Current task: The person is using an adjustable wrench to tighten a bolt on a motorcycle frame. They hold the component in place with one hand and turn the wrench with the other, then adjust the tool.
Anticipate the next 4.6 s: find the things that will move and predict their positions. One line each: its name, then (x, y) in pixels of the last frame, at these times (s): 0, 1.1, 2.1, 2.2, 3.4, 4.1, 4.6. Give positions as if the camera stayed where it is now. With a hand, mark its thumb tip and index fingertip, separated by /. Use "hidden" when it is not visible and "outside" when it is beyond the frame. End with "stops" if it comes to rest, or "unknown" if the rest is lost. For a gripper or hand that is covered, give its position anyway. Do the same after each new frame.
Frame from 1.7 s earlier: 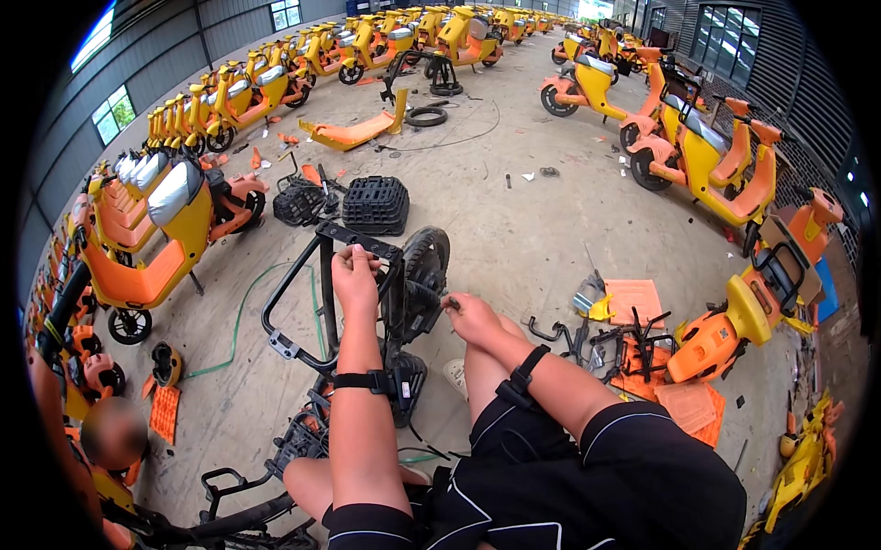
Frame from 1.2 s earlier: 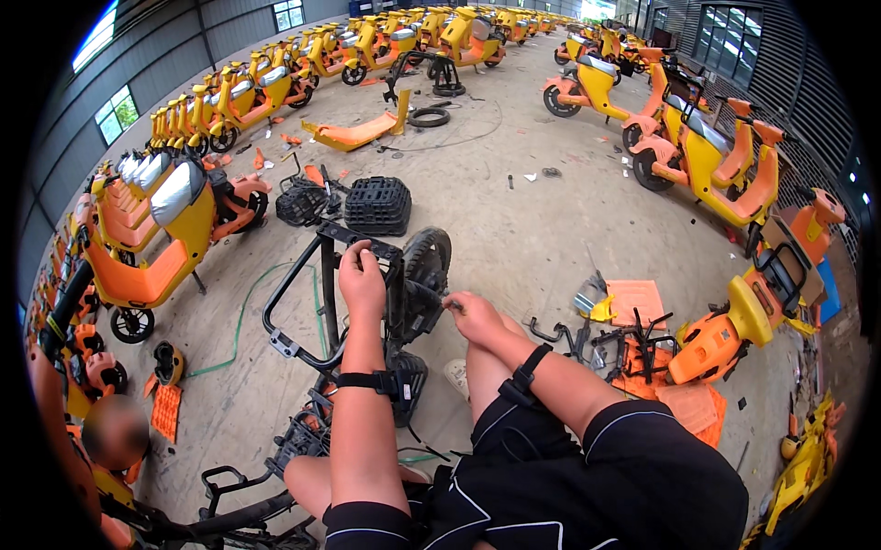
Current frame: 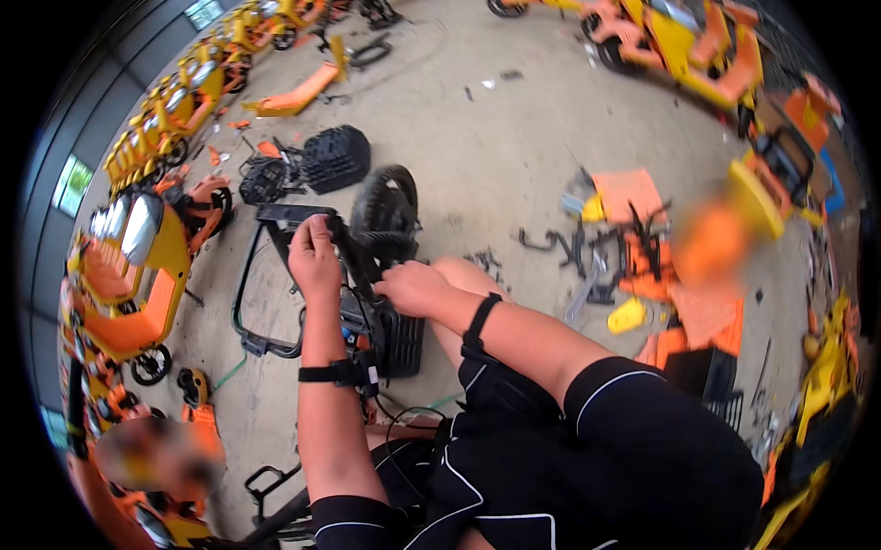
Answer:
black adjustable wrench: (372, 290) (334, 306) (362, 345) (362, 343) (386, 176) (381, 194) (369, 192)
left hand: (322, 217)/(330, 219) (352, 229)/(347, 216) (351, 326)/(366, 323) (354, 322)/(368, 320) (296, 285)/(300, 289) stops
right hand: (397, 299)/(388, 297) (359, 334)/(354, 335) (405, 345)/(380, 326) (394, 323)/(376, 289) (311, 181)/(326, 173) (311, 178)/(337, 180) (307, 180)/(329, 180)

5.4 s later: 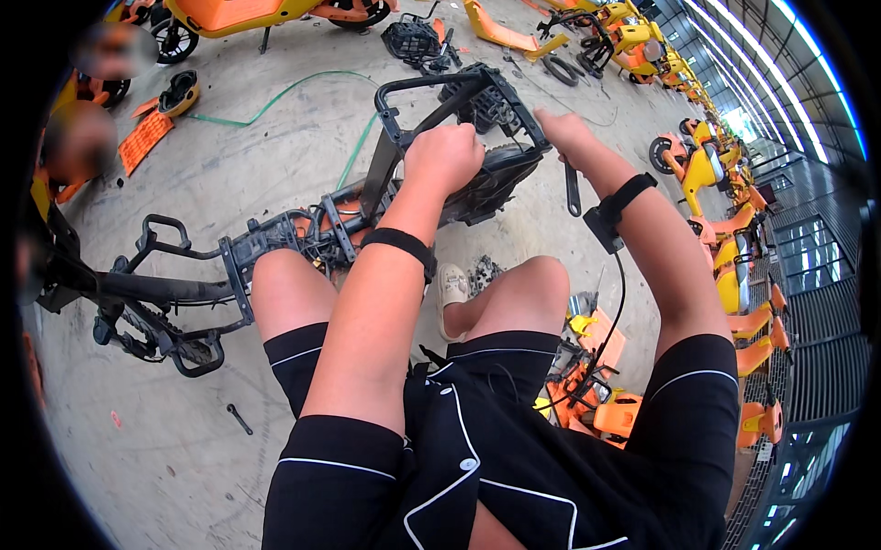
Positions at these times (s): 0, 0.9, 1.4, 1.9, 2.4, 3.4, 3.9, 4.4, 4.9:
black adjustable wrench: (570, 179) (587, 186) (597, 185) (604, 183) (563, 130) (563, 121) (569, 131) (566, 126) (561, 113)
right hand: (545, 123)/(557, 132) (557, 139)/(573, 127) (562, 135)/(568, 126) (565, 137)/(567, 124) (568, 135)/(559, 120) (572, 133)/(565, 109) (574, 142)/(561, 109) (560, 108)/(559, 115) (552, 108)/(559, 118)

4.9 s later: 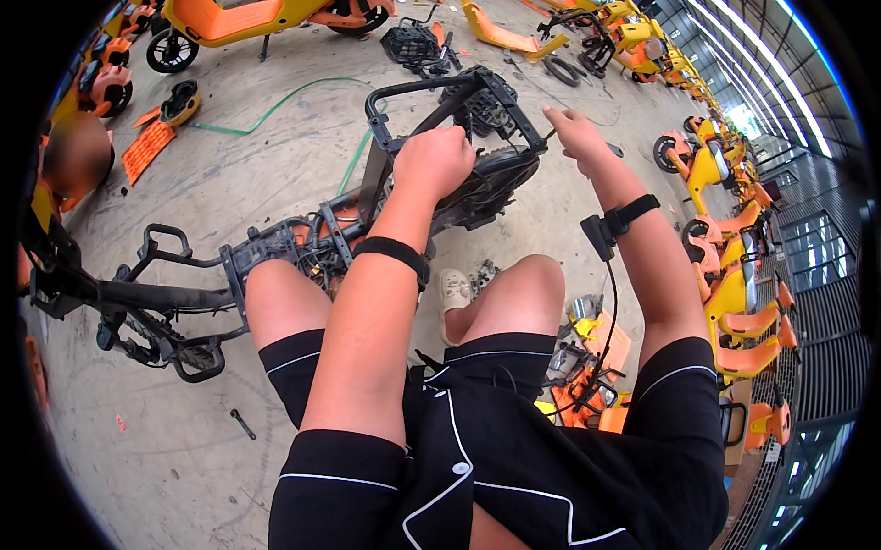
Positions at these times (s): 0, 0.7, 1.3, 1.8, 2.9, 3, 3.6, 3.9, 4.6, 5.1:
black adjustable wrench: (556, 113) (548, 94) (526, 98) (574, 86) (526, 84) (525, 84) (497, 100) (500, 106) (509, 134) (532, 156)
left hand: (464, 144)/(455, 148) (465, 143)/(456, 149) (465, 144)/(456, 149) (461, 144)/(453, 148) (464, 144)/(456, 149) (464, 144)/(456, 149) (463, 144)/(456, 140) (475, 138)/(453, 107) (477, 134)/(478, 138) (508, 174)/(518, 187)
right hand: (546, 108)/(554, 118) (549, 125)/(542, 90) (560, 128)/(534, 105) (565, 116)/(557, 105) (534, 106)/(533, 109) (534, 107)/(533, 109) (531, 126)/(517, 107) (537, 132)/(522, 110) (546, 128)/(541, 90) (541, 186)/(525, 186)

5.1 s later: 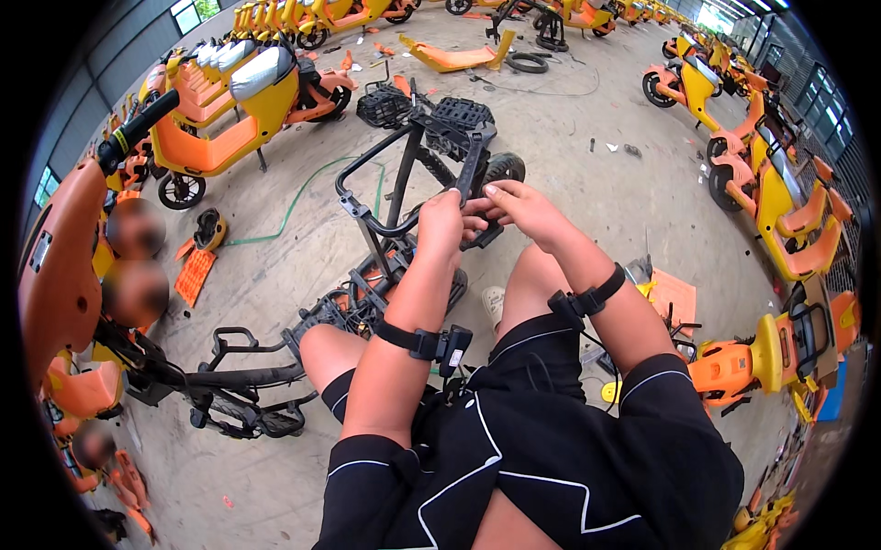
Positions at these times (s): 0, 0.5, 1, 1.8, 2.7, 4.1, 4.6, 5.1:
black adjustable wrench: (469, 168) (506, 174) (504, 128) (516, 140) (499, 124) (490, 112) (438, 122) (485, 146)
left hand: (456, 192)/(472, 197) (520, 184)/(536, 183) (471, 178)/(478, 174) (479, 156)/(477, 124) (476, 155)/(478, 122) (472, 156)/(482, 128) (468, 156)/(469, 153) (472, 152)/(469, 143)
right hand: (489, 188)/(485, 193) (495, 166)/(510, 169) (540, 134)/(527, 131) (536, 158)/(523, 143) (516, 116)/(508, 118) (476, 119)/(485, 123) (452, 124)/(437, 117) (485, 146)/(475, 138)

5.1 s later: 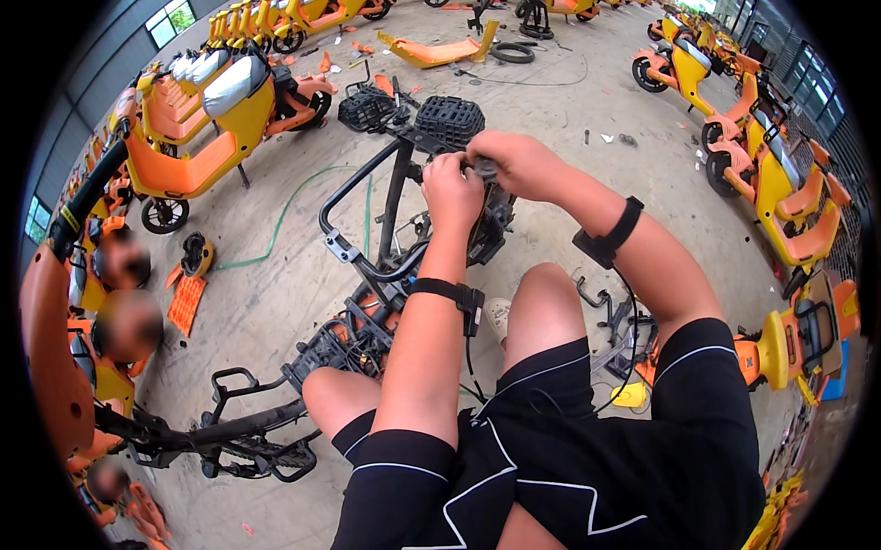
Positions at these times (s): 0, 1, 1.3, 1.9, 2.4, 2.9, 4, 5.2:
black adjustable wrench: (487, 168) (524, 159) (522, 166) (526, 176) (514, 194) (527, 180) (481, 129) (544, 117)
right hand: (486, 167)/(474, 159) (513, 162)/(507, 163) (514, 168)/(509, 169) (516, 176)/(511, 177) (503, 193)/(498, 192) (519, 166)/(514, 152) (461, 126)/(467, 127) (533, 125)/(523, 116)

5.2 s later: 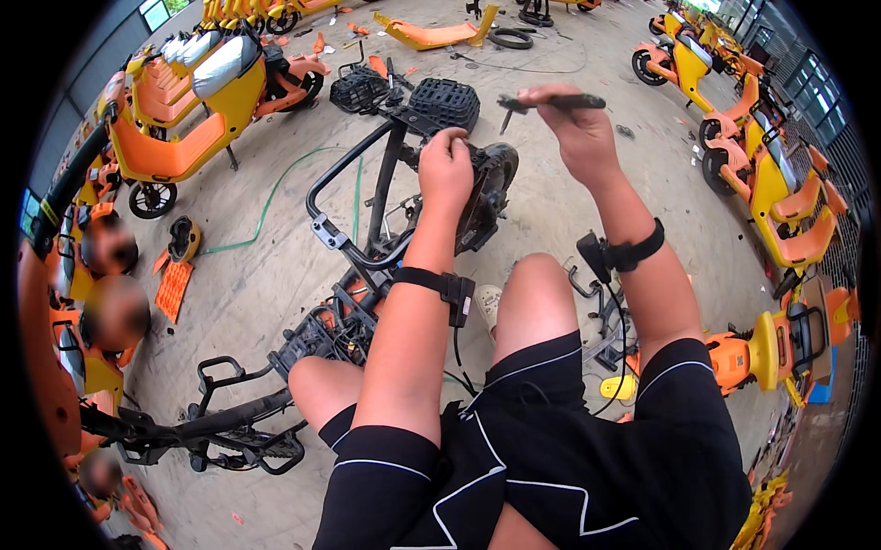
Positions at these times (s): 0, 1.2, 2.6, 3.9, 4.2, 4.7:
black adjustable wrench: (551, 102) (532, 252) (540, 179) (497, 158) (537, 203) (538, 170)
left hand: (459, 137)/(461, 132) (420, 223)/(417, 201) (408, 249)/(406, 238) stops
right hand: (539, 109)/(529, 99) (501, 192)/(500, 195) (483, 132)/(504, 138) (491, 121)/(502, 133) (495, 146)/(520, 156) (492, 116)/(509, 133)

